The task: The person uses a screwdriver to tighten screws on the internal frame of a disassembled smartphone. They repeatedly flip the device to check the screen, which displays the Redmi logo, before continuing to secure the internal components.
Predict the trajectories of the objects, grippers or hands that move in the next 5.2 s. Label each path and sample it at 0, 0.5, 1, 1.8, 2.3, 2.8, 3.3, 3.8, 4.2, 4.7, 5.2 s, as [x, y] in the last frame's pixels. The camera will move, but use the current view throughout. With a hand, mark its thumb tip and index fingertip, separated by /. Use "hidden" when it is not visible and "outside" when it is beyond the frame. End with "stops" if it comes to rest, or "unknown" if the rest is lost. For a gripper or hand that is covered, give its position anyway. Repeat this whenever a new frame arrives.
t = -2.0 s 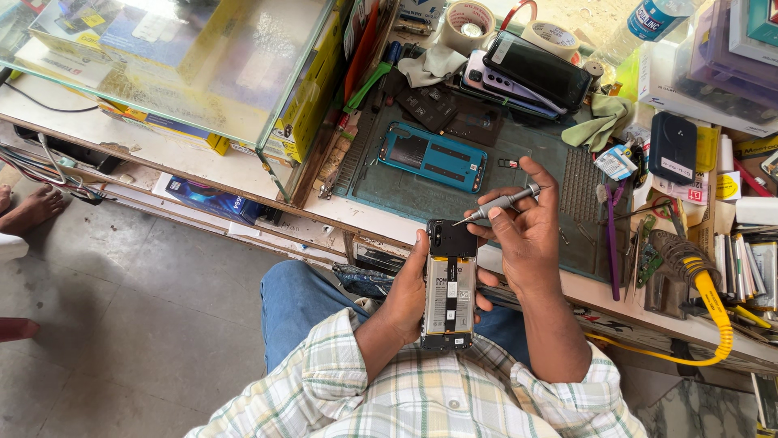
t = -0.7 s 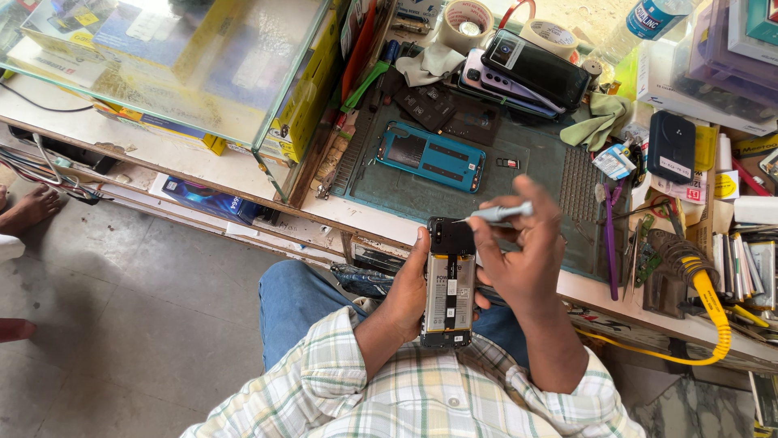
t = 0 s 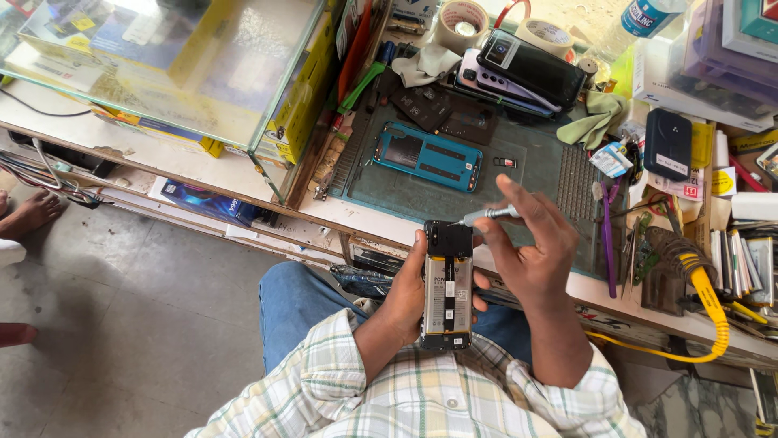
disassembled smartphone: [447, 285] [448, 285] [450, 284] [476, 241] [490, 238] [489, 239] [482, 250] [486, 252] [489, 244] stops
silver precision screwdriver: [492, 214] [498, 215] [501, 219] [524, 278] [534, 267] [531, 267] [534, 261] [534, 262] [536, 263] [539, 264] [543, 264]
left hand: [414, 231]/[479, 238] [416, 231]/[480, 240] [418, 231]/[482, 255] [471, 209]/[466, 203] [492, 264]/[460, 187] [480, 265]/[458, 187] [502, 281]/[463, 196] [503, 290]/[465, 197] [499, 290]/[462, 186] stops
right hand: [478, 218]/[504, 176] [473, 221]/[502, 181] [468, 222]/[509, 174] [489, 282]/[493, 245] [518, 273]/[511, 247] [518, 271]/[510, 249] [519, 261]/[506, 258] [514, 262]/[508, 266] [515, 265]/[510, 270] [520, 267]/[514, 273] [523, 268]/[516, 275]

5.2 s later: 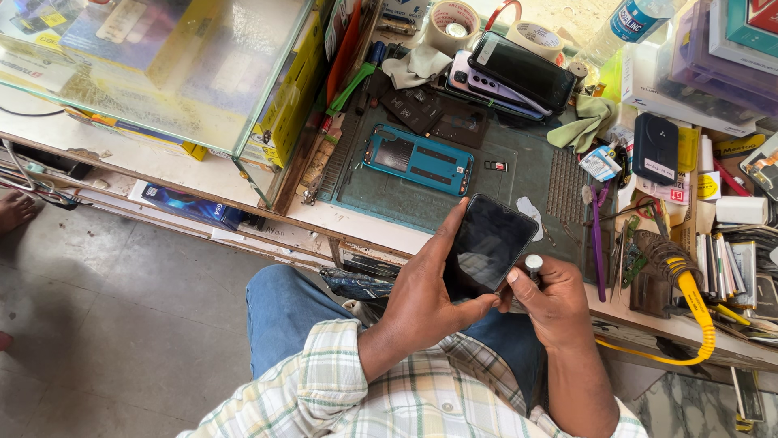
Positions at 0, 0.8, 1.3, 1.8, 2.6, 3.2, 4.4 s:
disassembled smartphone: [485, 253] [460, 263] [415, 267] stops
silver precision screwdriver: [534, 270] [511, 280] [528, 162] [511, 157] [501, 150] [492, 148] [484, 148]
left hand: [494, 300]/[458, 197] [487, 288]/[458, 211] [389, 237]/[435, 216] [392, 242]/[438, 216] stops
right hand: [515, 274]/[508, 281] [490, 286]/[484, 283] [542, 147]/[521, 157] [506, 147]/[496, 157] [489, 154]/[485, 157] [471, 157]/[479, 142] [481, 148]/[475, 161]

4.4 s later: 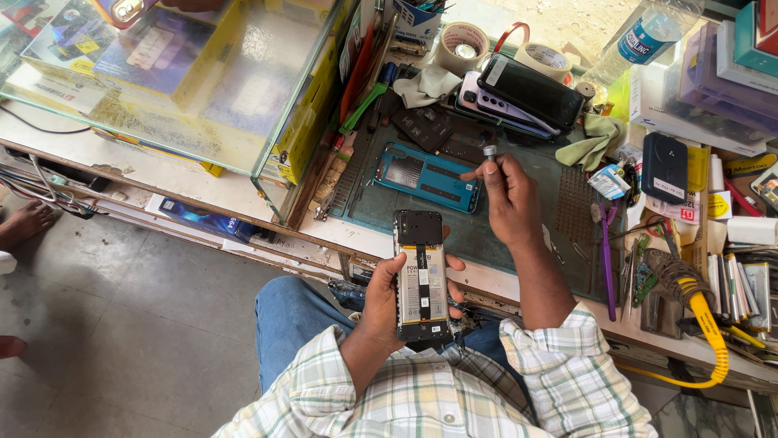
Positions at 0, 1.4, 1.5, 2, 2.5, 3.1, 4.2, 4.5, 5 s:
silver precision screwdriver: [490, 164] [495, 165] [496, 165] [508, 165] [490, 215] [483, 219] [480, 229] [491, 217] [508, 220]
left hand: [402, 253]/[444, 230] [402, 252]/[443, 231] [401, 252]/[443, 232] [400, 252]/[444, 230] [408, 253]/[460, 258] [408, 257]/[464, 270] [410, 257]/[465, 274] [414, 258]/[469, 271] [410, 257]/[464, 258]
right hand: [487, 164]/[481, 177] [480, 171]/[489, 159] [479, 171]/[488, 158] [496, 167]/[507, 154] [478, 222]/[506, 189] [473, 227]/[515, 180] [471, 237]/[506, 187] [484, 223]/[527, 179] [498, 225]/[546, 184]

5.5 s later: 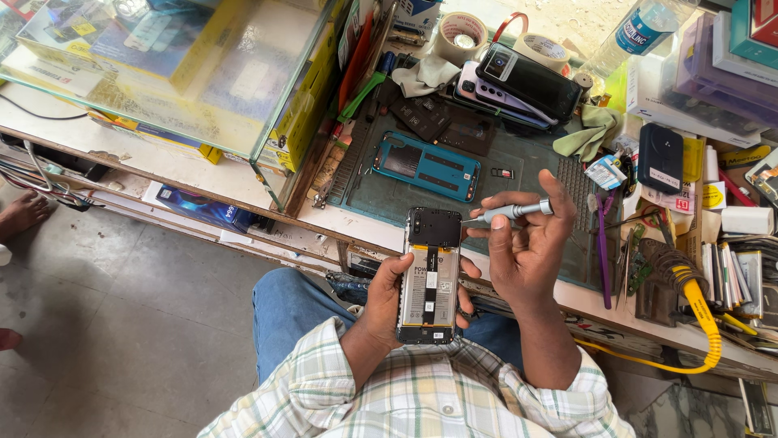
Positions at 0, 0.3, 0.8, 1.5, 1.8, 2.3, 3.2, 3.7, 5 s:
silver precision screwdriver: [509, 213] [507, 212] [505, 214] [501, 212] [503, 211] [504, 209] [502, 160] [490, 157] [508, 170]
left hand: [408, 251]/[465, 249] [408, 250]/[466, 249] [409, 251]/[464, 247] [412, 252]/[464, 244] [413, 251]/[465, 250] [414, 250]/[466, 250] [405, 249]/[454, 231] [411, 256]/[450, 237] [422, 261]/[461, 235]
right hand: [497, 217]/[544, 173] [495, 215]/[540, 171] [489, 215]/[533, 176] [486, 217]/[522, 173] [490, 216]/[521, 170] [486, 217]/[526, 167] [488, 164]/[523, 120] [475, 163]/[506, 118] [495, 172]/[542, 132]

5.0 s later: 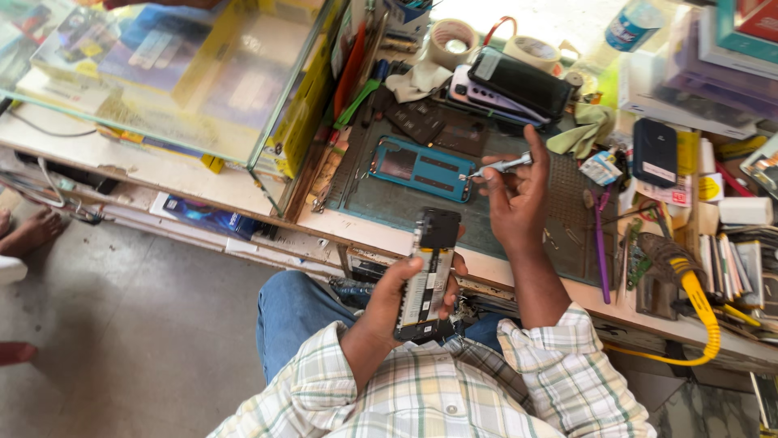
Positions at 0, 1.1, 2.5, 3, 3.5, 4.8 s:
disassembled smartphone: [429, 275] [410, 282] [419, 282] stops
silver precision screwdriver: [500, 167] [495, 157] [498, 220] [491, 227] [486, 230] [494, 224]
left hand: [417, 259]/[456, 233] [390, 261]/[443, 238] [396, 260]/[455, 257] [397, 258]/[457, 262] [400, 261]/[457, 256] [402, 258]/[461, 268]
right hand: [486, 169]/[531, 129] [488, 157]/[492, 150] [483, 227]/[521, 189] [479, 236]/[509, 203] [477, 237]/[499, 200] [478, 235]/[511, 190]

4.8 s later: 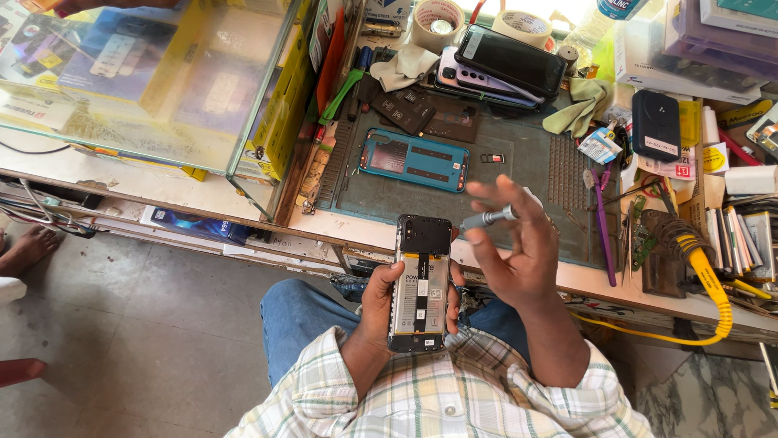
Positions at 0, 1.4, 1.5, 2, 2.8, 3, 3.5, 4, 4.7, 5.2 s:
disassembled smartphone: [421, 283] [420, 281] [420, 281] [419, 280] [421, 284] [422, 285] [421, 283] [422, 283] [425, 282] [424, 257]
silver precision screwdriver: [489, 219] [489, 215] [489, 212] [498, 216] [465, 228] [463, 229] [465, 227] [470, 223] [473, 224] [515, 222]
left hand: [397, 258]/[459, 264] [399, 258]/[453, 236] [398, 258]/[453, 234] [399, 257]/[453, 252] [404, 262]/[458, 279] [403, 263]/[457, 276] [406, 259]/[454, 274] [409, 260]/[457, 280] [411, 261]/[457, 279] [451, 276]/[403, 208]
right hand: [473, 231]/[504, 183] [472, 224]/[508, 174] [481, 224]/[519, 169] [488, 227]/[543, 173] [458, 243]/[491, 191] [449, 243]/[482, 196] [454, 235]/[480, 188] [456, 230]/[487, 181] [458, 231]/[494, 180] [505, 218]/[545, 167]

